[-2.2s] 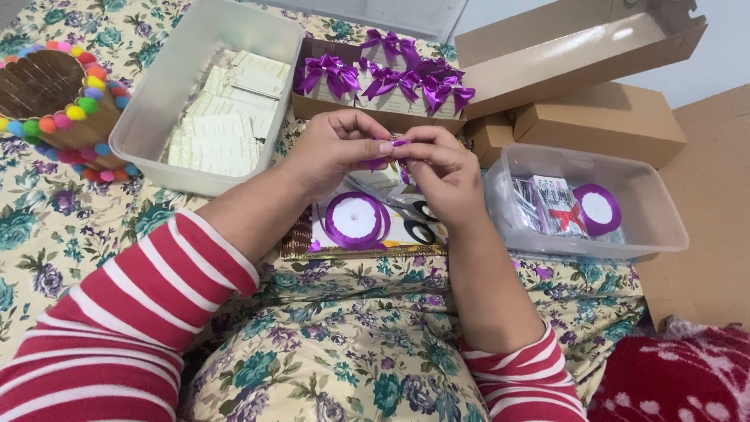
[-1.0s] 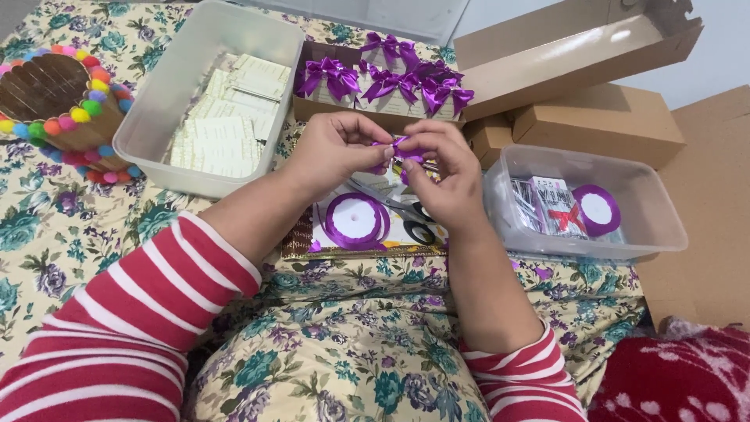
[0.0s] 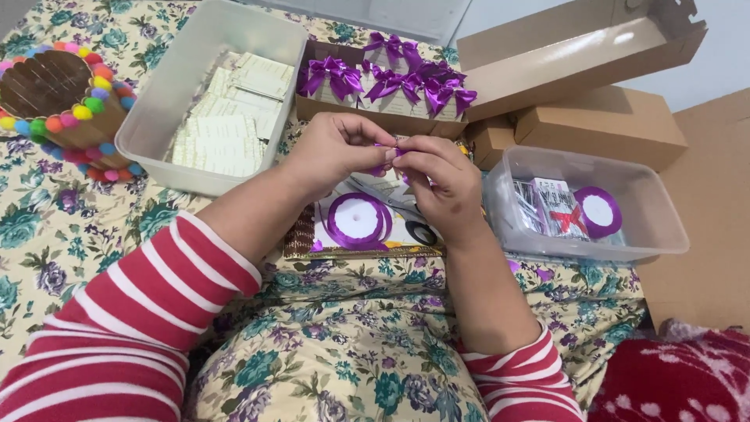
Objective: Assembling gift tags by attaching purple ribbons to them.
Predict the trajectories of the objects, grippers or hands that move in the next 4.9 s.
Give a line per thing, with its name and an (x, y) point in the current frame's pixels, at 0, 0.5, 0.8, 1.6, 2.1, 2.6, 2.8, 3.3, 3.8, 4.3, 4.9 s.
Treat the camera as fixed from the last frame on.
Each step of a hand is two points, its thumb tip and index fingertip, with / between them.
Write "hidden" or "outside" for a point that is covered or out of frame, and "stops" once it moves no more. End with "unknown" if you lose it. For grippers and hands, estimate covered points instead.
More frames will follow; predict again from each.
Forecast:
small purple ribbon bow with silver twist tie: (396, 151) (396, 154) (399, 158) (394, 154) (390, 159) (398, 168) (402, 169) (404, 161) (405, 164) (391, 162) (396, 162)
left hand: (392, 156)/(392, 144) (398, 172)/(402, 145) (404, 172)/(409, 135) (398, 169)/(400, 136) (396, 163)/(401, 145) (393, 167)/(394, 158) (394, 167)/(396, 156) (397, 156)/(395, 144) (402, 166)/(407, 153) (398, 170)/(402, 153) (397, 168)/(401, 144)
right hand: (396, 160)/(392, 164) (404, 153)/(400, 154) (408, 148)/(405, 149) (401, 158)/(397, 154) (407, 155)/(401, 150) (403, 158)/(400, 152) (406, 156)/(405, 150) (409, 154)/(404, 153) (413, 154)/(407, 152) (405, 159)/(405, 162) (401, 165)/(405, 164)

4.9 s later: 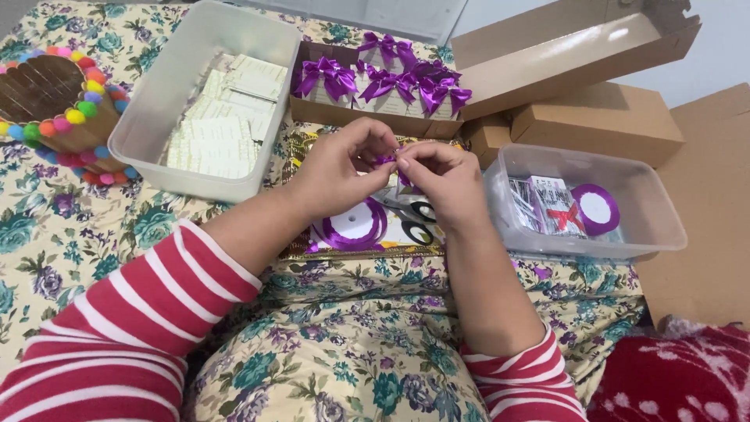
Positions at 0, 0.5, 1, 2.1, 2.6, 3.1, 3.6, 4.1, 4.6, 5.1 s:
small purple ribbon bow with silver twist tie: (390, 161) (393, 154) (399, 149) (396, 162) (397, 159) (400, 149) (400, 141) (395, 136) (397, 142) (397, 147)
left hand: (392, 166)/(395, 142) (385, 157)/(389, 128) (390, 156)/(391, 141) (393, 166)/(396, 154) (395, 164)/(399, 158) (392, 154)/(394, 151) (391, 150)/(392, 148) (391, 137)/(389, 137) (394, 147)/(392, 145) (393, 145)/(393, 142)
right hand: (396, 163)/(400, 163) (397, 154)/(398, 151) (409, 150)/(407, 136) (404, 155)/(413, 142) (405, 153)/(402, 151) (408, 159)/(422, 134) (412, 157)/(419, 150) (386, 165)/(381, 163) (400, 175)/(386, 169) (404, 160)/(412, 141)

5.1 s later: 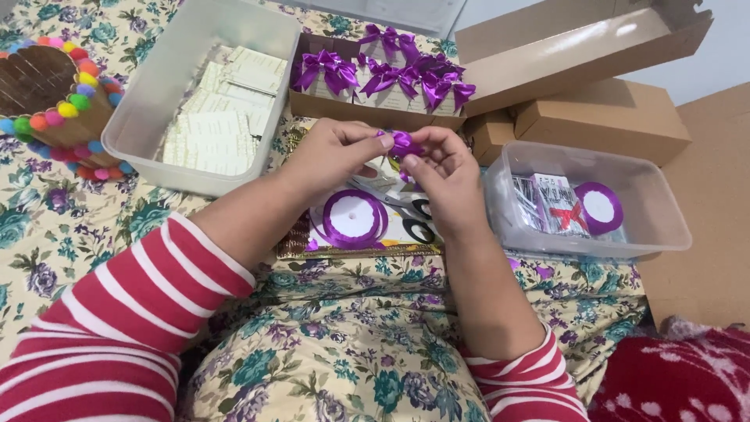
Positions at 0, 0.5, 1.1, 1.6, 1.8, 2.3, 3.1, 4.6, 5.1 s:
small purple ribbon bow with silver twist tie: (400, 144) (403, 155) (395, 168) (399, 162) (397, 164) (391, 168) (400, 148) (395, 175) (399, 171)
left hand: (395, 142)/(396, 139) (395, 148)/(396, 142) (391, 157)/(396, 171) (395, 162)/(393, 167) (393, 158)/(394, 160) (385, 158)/(386, 161) (394, 151)/(391, 148) (391, 170)/(391, 172) (395, 177)/(391, 170)
right hand: (406, 158)/(415, 138) (395, 168)/(415, 130) (391, 164)/(391, 161) (399, 159)/(397, 156) (398, 160)/(396, 158) (394, 167)/(393, 166) (413, 155)/(417, 145) (393, 180)/(413, 144) (393, 179)/(412, 139)

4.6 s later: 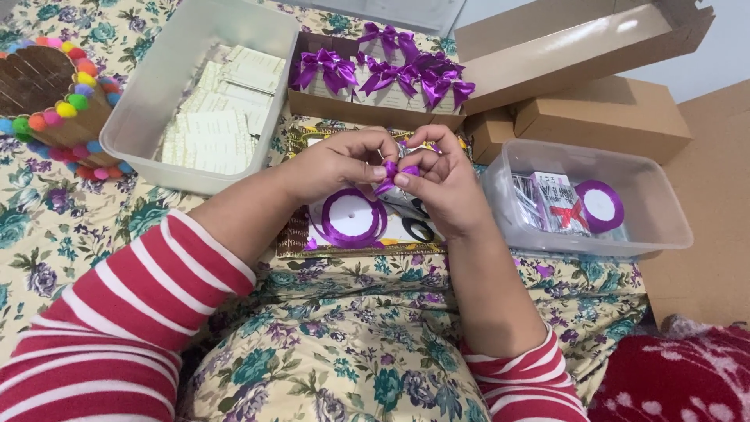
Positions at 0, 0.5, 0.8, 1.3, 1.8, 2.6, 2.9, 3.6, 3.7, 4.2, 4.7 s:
small purple ribbon bow with silver twist tie: (394, 173) (397, 169) (393, 155) (396, 144) (393, 139) (391, 143) (395, 146) (398, 167) (397, 165) (398, 155) (391, 153)
left hand: (390, 169)/(390, 170) (393, 176)/(390, 169) (385, 160)/(385, 141) (395, 153)/(394, 146) (392, 147)/(390, 138) (384, 136)/(388, 133) (388, 139)/(392, 136) (396, 164)/(404, 163) (394, 161)/(404, 159) (392, 156)/(400, 155) (386, 153)/(394, 155)
right hand: (392, 179)/(412, 142) (392, 178)/(411, 137) (412, 160)/(426, 129) (395, 168)/(411, 143) (398, 165)/(416, 144) (380, 177)/(400, 126) (416, 161)/(421, 138) (416, 150)/(410, 163) (414, 150)/(410, 157) (406, 162)/(428, 140) (400, 162)/(395, 157)

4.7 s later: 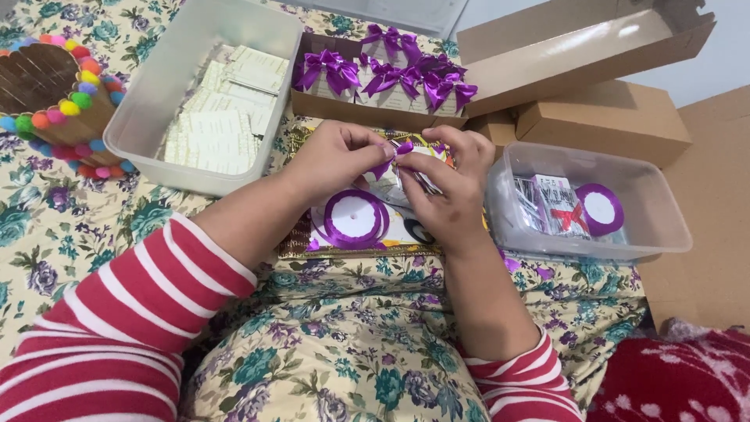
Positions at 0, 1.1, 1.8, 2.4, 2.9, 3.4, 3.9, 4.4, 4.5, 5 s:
small purple ribbon bow with silver twist tie: (394, 154) (408, 161) (408, 164) (398, 176) (405, 161) (411, 166) (401, 167) (398, 150) (398, 148) (402, 154)
left hand: (389, 154)/(397, 156) (396, 165)/(409, 161) (400, 151)/(406, 143) (400, 149)/(396, 142) (397, 161)/(402, 152) (398, 160)/(404, 157) (394, 168)/(394, 166) (388, 144)/(391, 152) (387, 142)/(390, 150) (390, 151)/(383, 154)
right hand: (403, 162)/(398, 158) (407, 162)/(422, 147) (409, 164)/(432, 147) (393, 176)/(397, 165) (404, 166)/(412, 157) (406, 165)/(417, 160) (406, 165)/(424, 158) (406, 162)/(408, 155) (402, 162)/(403, 161) (434, 160)/(409, 161)

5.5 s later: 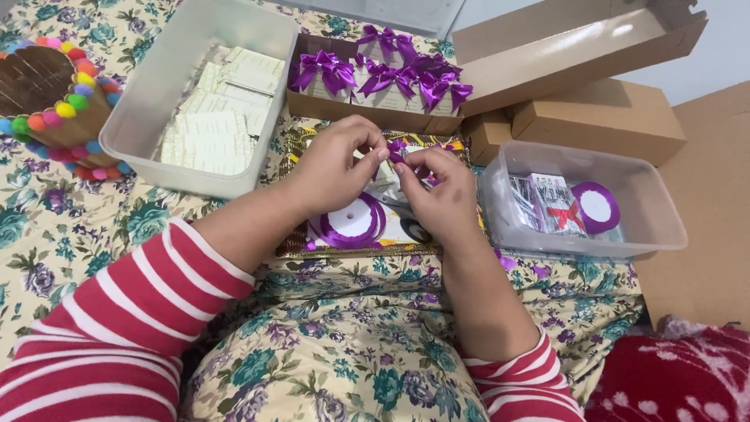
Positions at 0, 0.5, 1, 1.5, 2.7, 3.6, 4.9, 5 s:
small purple ribbon bow with silver twist tie: (395, 152) (396, 157) (398, 158) (397, 171) (397, 173) (399, 172) (403, 164) (402, 165)
left hand: (382, 150)/(377, 156) (383, 138)/(390, 153) (382, 159)/(387, 160) (392, 174)/(390, 169) (389, 174)/(385, 174) (390, 171)/(383, 170) (387, 162)/(391, 160) (392, 171)/(393, 166)
right hand: (398, 165)/(399, 168) (397, 169)/(414, 147) (403, 167)/(414, 146) (402, 170)/(401, 159) (414, 165)/(400, 163) (422, 162)/(404, 159) (407, 169)/(405, 162) (404, 168)/(403, 163)

